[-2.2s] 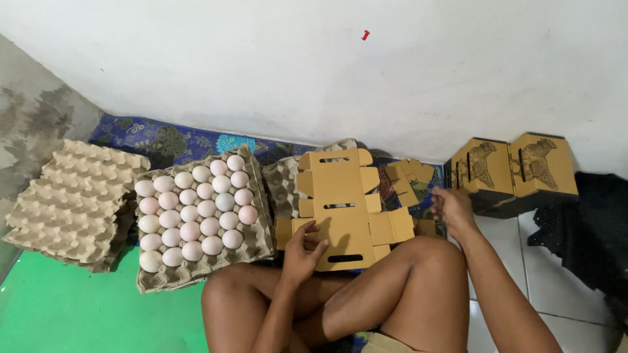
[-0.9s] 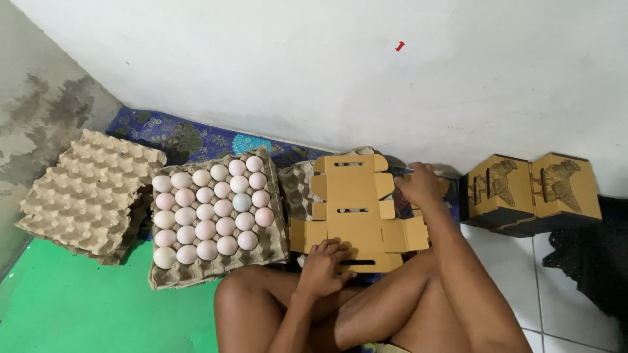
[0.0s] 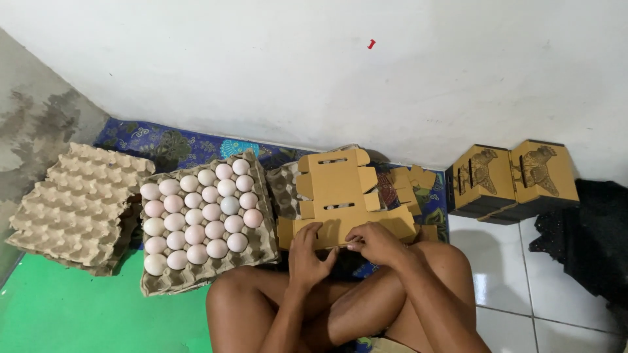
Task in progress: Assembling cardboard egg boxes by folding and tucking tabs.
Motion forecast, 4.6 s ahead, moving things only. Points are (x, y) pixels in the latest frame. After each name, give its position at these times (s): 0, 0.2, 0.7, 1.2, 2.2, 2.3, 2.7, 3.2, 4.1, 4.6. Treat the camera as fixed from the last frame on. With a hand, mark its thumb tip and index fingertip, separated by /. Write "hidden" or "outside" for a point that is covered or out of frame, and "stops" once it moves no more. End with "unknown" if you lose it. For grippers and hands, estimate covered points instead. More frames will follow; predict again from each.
brown die-cut cardboard egg box: (339, 204) (340, 204) (340, 200) (335, 203) (331, 205) (331, 205) (332, 203) (321, 198) (324, 198) (328, 200)
left hand: (336, 250)/(322, 224) (332, 241)/(314, 216) (328, 242)/(299, 213) (330, 237)/(314, 227) (314, 230)/(315, 234) (314, 229)/(317, 233) (310, 229)/(314, 228) (306, 226)/(304, 221) (312, 231)/(307, 226) (321, 228)/(310, 222)
right hand: (349, 248)/(350, 244) (350, 241)/(348, 242) (359, 216)/(353, 216) (349, 231)/(347, 231) (352, 243)/(348, 232) (352, 243)/(350, 233) (357, 237)/(358, 226) (351, 224)/(354, 247) (356, 215)/(349, 233) (369, 210)/(374, 190)

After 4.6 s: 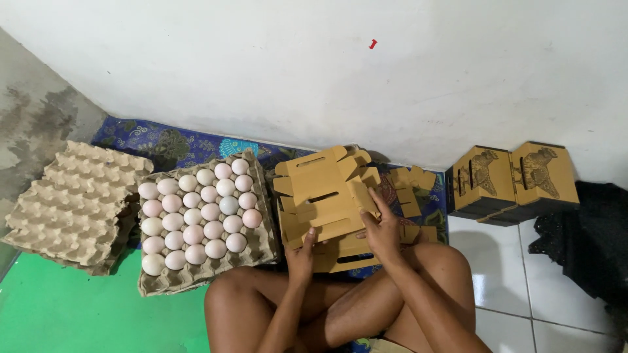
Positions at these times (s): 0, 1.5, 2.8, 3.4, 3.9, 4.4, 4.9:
brown die-cut cardboard egg box: (324, 199) (329, 208) (330, 218) (327, 219) (330, 218) (329, 222) (326, 222)
left hand: (317, 227)/(306, 222) (322, 236)/(307, 222) (340, 241)/(325, 237) (312, 242)/(319, 244) (325, 246)/(314, 226) (333, 243)/(323, 230) (304, 238)/(303, 223)
right hand: (365, 209)/(370, 189) (350, 229)/(367, 210) (348, 239)/(356, 238) (351, 216)/(352, 219) (349, 230)/(357, 222) (350, 237)/(355, 228) (371, 196)/(362, 204)

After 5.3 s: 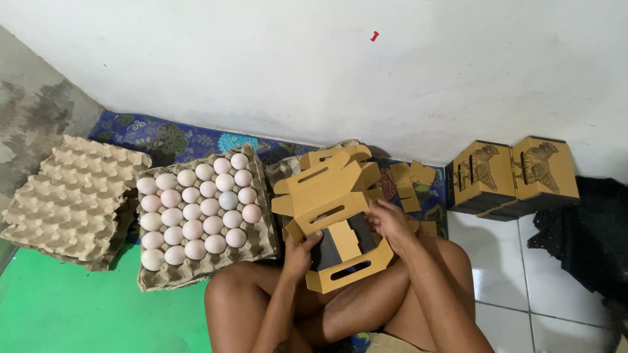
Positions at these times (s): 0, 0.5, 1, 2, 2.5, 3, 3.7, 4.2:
brown die-cut cardboard egg box: (332, 221) (337, 226) (336, 230) stops
left hand: (324, 233)/(319, 221) (281, 228)/(303, 213) (312, 227)/(313, 217) (339, 245)/(324, 223) (322, 237)/(320, 220) (303, 225)/(290, 206) (306, 224)/(295, 214) (310, 227)/(304, 218)
right hand: (366, 200)/(365, 202) (359, 211)/(363, 209) (356, 210)/(357, 213) (358, 207)/(360, 215) (360, 207)/(364, 207) (370, 211)/(366, 194) (351, 216)/(360, 208) (348, 220)/(355, 213)

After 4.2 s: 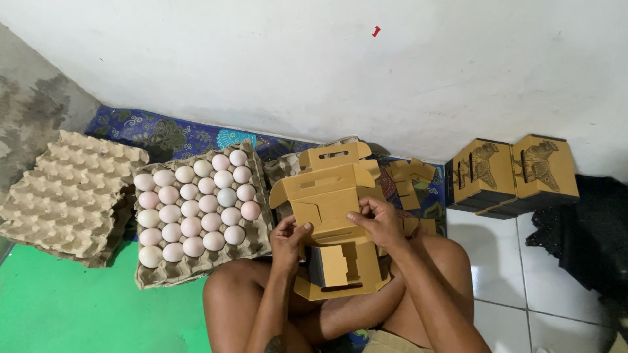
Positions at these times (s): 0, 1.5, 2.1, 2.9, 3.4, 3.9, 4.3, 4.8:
brown die-cut cardboard egg box: (335, 232) (334, 242) (331, 242) (331, 245) (332, 243) (330, 241) (335, 241) (334, 244)
left hand: (307, 225)/(302, 216) (279, 228)/(291, 206) (285, 224)/(285, 222) (296, 222)/(292, 225) (292, 222)/(292, 225) (277, 222)/(284, 207) (283, 225)/(297, 222) (309, 230)/(296, 213)
right hand: (346, 219)/(353, 212) (371, 198)/(360, 205) (351, 213)/(369, 179) (354, 207)/(360, 201) (359, 203)/(365, 193) (364, 217)/(357, 183) (364, 197)/(368, 197) (359, 207)/(358, 196)

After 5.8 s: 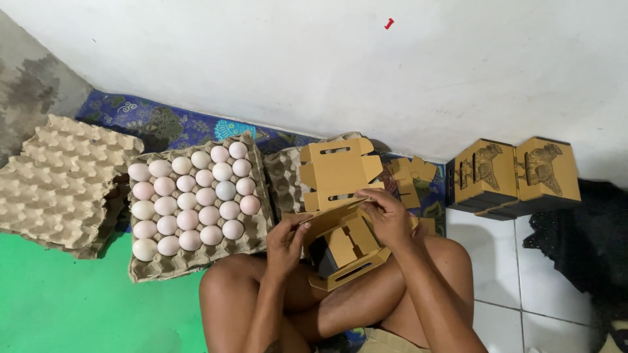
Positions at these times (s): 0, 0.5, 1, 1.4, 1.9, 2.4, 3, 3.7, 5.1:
brown die-cut cardboard egg box: (343, 240) (341, 236) (344, 233) (344, 222) (333, 209) (334, 207) stops
left hand: (307, 224)/(310, 218) (327, 233)/(299, 202) (302, 218)/(299, 205) (303, 219)/(313, 217) (339, 237)/(295, 198) (326, 247)/(315, 208) (300, 238)/(288, 204) (303, 241)/(288, 207) (312, 239)/(289, 213)
right hand: (360, 204)/(359, 194) (351, 207)/(362, 185) (385, 188)/(385, 185) (402, 185)/(400, 182) (374, 199)/(388, 188) (377, 202)/(381, 195) (378, 196)/(383, 185) (380, 201)/(381, 182) (374, 200)/(384, 209)

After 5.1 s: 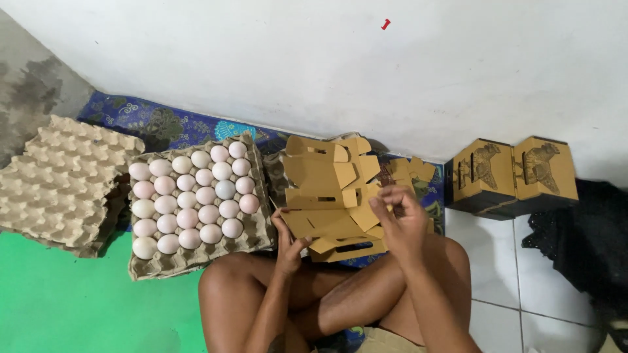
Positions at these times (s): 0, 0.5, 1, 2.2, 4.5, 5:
brown die-cut cardboard egg box: (329, 202) (332, 198) (333, 198) (335, 198) stops
left hand: (309, 237)/(287, 212) (309, 233)/(287, 207) (309, 231)/(287, 207) (313, 232)/(290, 206) (316, 236)/(293, 201) (313, 232)/(292, 198)

